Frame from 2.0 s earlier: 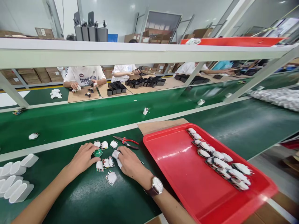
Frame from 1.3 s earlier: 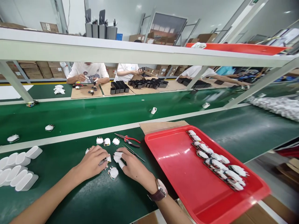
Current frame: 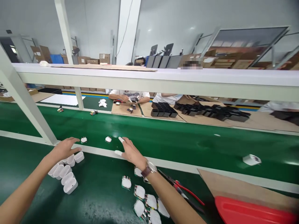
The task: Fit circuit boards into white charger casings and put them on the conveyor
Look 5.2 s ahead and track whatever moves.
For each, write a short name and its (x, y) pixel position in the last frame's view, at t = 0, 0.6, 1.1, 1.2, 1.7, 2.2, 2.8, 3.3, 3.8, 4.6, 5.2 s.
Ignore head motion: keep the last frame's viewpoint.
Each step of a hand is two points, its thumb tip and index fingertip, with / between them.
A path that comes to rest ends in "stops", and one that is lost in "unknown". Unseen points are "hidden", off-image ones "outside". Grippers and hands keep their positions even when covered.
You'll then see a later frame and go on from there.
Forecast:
white charger casing: (79, 157) (80, 153) (97, 189) (98, 193) (99, 196) (99, 196) (100, 201) (102, 203) (104, 205) stops
circuit board with white pad: (126, 182) (126, 182) (126, 182) (126, 182) (118, 187) (113, 195) (107, 206) (106, 205) (104, 206) stops
circuit board with white pad: (84, 140) (95, 141) (115, 167) stops
circuit board with white pad: (108, 139) (121, 159) (128, 169) stops
left hand: (82, 148)/(81, 142) (82, 156)/(80, 157) (100, 188)/(95, 195) (104, 198)/(97, 200) (99, 208)/(104, 179) (101, 209)/(104, 178) (106, 208)/(105, 193) (108, 214)/(107, 194) (106, 218)/(108, 198) (103, 214)/(110, 199) (104, 211)/(111, 197)
right hand: (119, 151)/(119, 141) (96, 146)/(99, 144) (128, 183)/(130, 179) (129, 192)/(129, 190) (123, 200)/(120, 196) (120, 199)/(115, 188) (114, 212)/(109, 202) (113, 212)/(109, 211) (112, 214)/(104, 207) (113, 215)/(107, 199) (111, 214)/(106, 202)

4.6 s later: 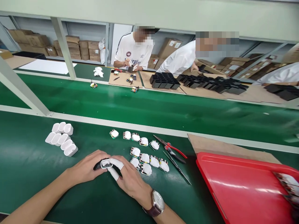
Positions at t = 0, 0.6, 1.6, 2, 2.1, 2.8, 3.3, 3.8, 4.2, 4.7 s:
white charger casing: (106, 164) (105, 164) (100, 160) (101, 155) (101, 155) (99, 160) (101, 160) (104, 162) (106, 163) (109, 167)
circuit board with white pad: (107, 164) (105, 165) (110, 163) (111, 161) (112, 158) (106, 162) (107, 162) (108, 162) (108, 163) (110, 167)
left hand: (105, 168)/(111, 158) (106, 167)/(112, 157) (105, 167)/(109, 155) (103, 161)/(106, 151) (103, 161)/(106, 150) (104, 163)/(108, 153) (104, 163)/(109, 154) (105, 164)/(110, 155) (106, 167)/(108, 161) (105, 168)/(105, 173)
right hand: (114, 169)/(108, 158) (112, 169)/(108, 161) (118, 162)/(116, 166) (115, 164)/(112, 160) (118, 162)/(113, 155) (114, 167)/(110, 155) (114, 169)/(108, 156) (114, 169)/(109, 157) (113, 167)/(107, 161) (124, 156)/(120, 147)

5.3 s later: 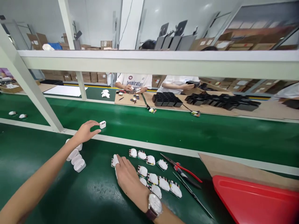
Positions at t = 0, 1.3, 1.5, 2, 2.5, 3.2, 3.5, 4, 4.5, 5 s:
white charger casing: (103, 124) (160, 140) stops
white charger casing: (80, 166) (108, 176) (108, 176) (111, 177) (111, 179) (114, 149) (106, 126) (115, 131) stops
white charger casing: (77, 160) (77, 160) (77, 160) (77, 160) (77, 160) (77, 160) (77, 160) (76, 159) (111, 173) (107, 175)
circuit board with white pad: (114, 162) (114, 177) (113, 177) (112, 179) (113, 180) hidden hidden hidden hidden hidden
circuit board with white pad: (133, 153) (133, 153) (133, 153) (133, 153) (133, 153) (134, 152) (118, 167) (118, 166) (118, 175) (119, 174)
left hand: (100, 132)/(99, 128) (109, 182)/(111, 167) (109, 183)/(112, 167) (110, 185)/(112, 170) (108, 185)/(110, 176) (110, 150)/(110, 153) (108, 126)/(106, 127) (78, 165)/(77, 165) (113, 182)/(113, 167) (111, 181)/(114, 169)
right hand: (121, 170)/(115, 165) (124, 185)/(116, 177) (125, 184)/(117, 183) (115, 188)/(112, 180) (116, 184)/(111, 178) (137, 162)/(133, 155) (127, 173)/(122, 169) (128, 176)/(119, 168) (122, 179)/(118, 170) (124, 178)/(120, 169)

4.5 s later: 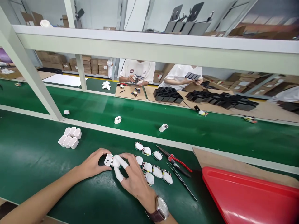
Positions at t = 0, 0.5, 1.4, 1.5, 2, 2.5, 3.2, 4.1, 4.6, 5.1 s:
white charger casing: (109, 160) (106, 161) (105, 160) (105, 160) (106, 160) (109, 160) (123, 152) (138, 124) stops
white charger casing: (73, 142) (73, 142) (73, 142) (73, 142) (73, 142) (73, 142) (73, 142) (74, 142) (79, 143) (95, 160)
circuit board with white pad: (66, 112) (66, 112) (66, 112) (66, 112) (66, 112) (66, 112) (66, 112) (117, 121) (106, 142) (110, 166)
circuit board with white pad: (37, 103) (37, 103) (37, 103) (37, 103) (37, 103) (37, 103) (37, 103) (37, 103) (102, 116) (105, 142)
left hand: (111, 168)/(111, 155) (108, 167)/(113, 157) (106, 168)/(110, 152) (106, 168)/(111, 152) (107, 169)/(112, 153) (106, 169)/(111, 162) (112, 150)/(108, 154) (79, 144)/(77, 141) (77, 147)/(77, 150) (97, 165)/(95, 162)
right hand: (119, 165)/(116, 157) (121, 165)/(119, 156) (121, 170)/(114, 160) (122, 170)/(114, 161) (118, 170)/(113, 160) (115, 168)/(110, 161) (136, 164)/(126, 155) (114, 127)/(115, 123) (103, 129)/(106, 125) (117, 167)/(110, 164)

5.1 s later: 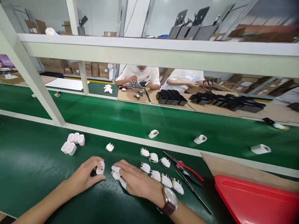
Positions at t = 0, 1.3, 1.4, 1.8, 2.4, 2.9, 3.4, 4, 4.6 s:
white charger casing: (100, 168) (107, 172) (106, 172) (106, 172) (107, 173) (108, 173) (110, 174) (111, 175) (103, 161)
circuit board with white pad: (115, 174) (114, 174) (113, 174) (112, 173) (112, 173) (111, 174) (111, 174) (110, 170) hidden
metal tweezers: (194, 192) (194, 192) (194, 192) (194, 192) (194, 192) (194, 192) (194, 192) (194, 192) (187, 183)
left hand: (102, 174)/(99, 171) (105, 175)/(110, 159) (105, 176)/(111, 159) (106, 177)/(111, 160) (108, 178)/(110, 160) (108, 179)/(111, 162) (107, 181)/(110, 162) (109, 179)/(110, 158) (101, 159)/(106, 158)
right hand: (123, 176)/(115, 173) (120, 181)/(113, 173) (121, 181)/(114, 176) (123, 182)/(116, 183) (123, 181)/(120, 186) (120, 180)/(118, 184) (113, 180)/(111, 176) (120, 181)/(118, 167) (192, 200)/(190, 197)

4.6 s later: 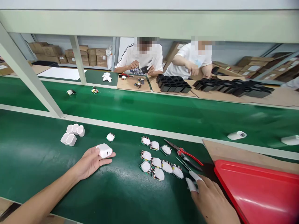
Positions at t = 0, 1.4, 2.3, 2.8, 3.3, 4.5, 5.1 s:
white charger casing: (104, 151) (107, 167) (114, 165) (113, 165) (111, 164) (115, 165) (114, 163)
metal tweezers: (188, 168) (118, 171) (163, 173) (187, 174) stops
left hand: (102, 149)/(107, 147) (114, 171)/(114, 155) (116, 169)/(122, 155) (114, 169)/(118, 154) (115, 168)/(117, 157) (114, 171)/(117, 154) (113, 167)/(115, 171)
right hand: (192, 183)/(190, 180) (130, 183)/(122, 184) (173, 171)/(172, 160) (123, 172)/(118, 160) (126, 174)/(122, 163) (120, 175)/(114, 163) (127, 170)/(124, 154)

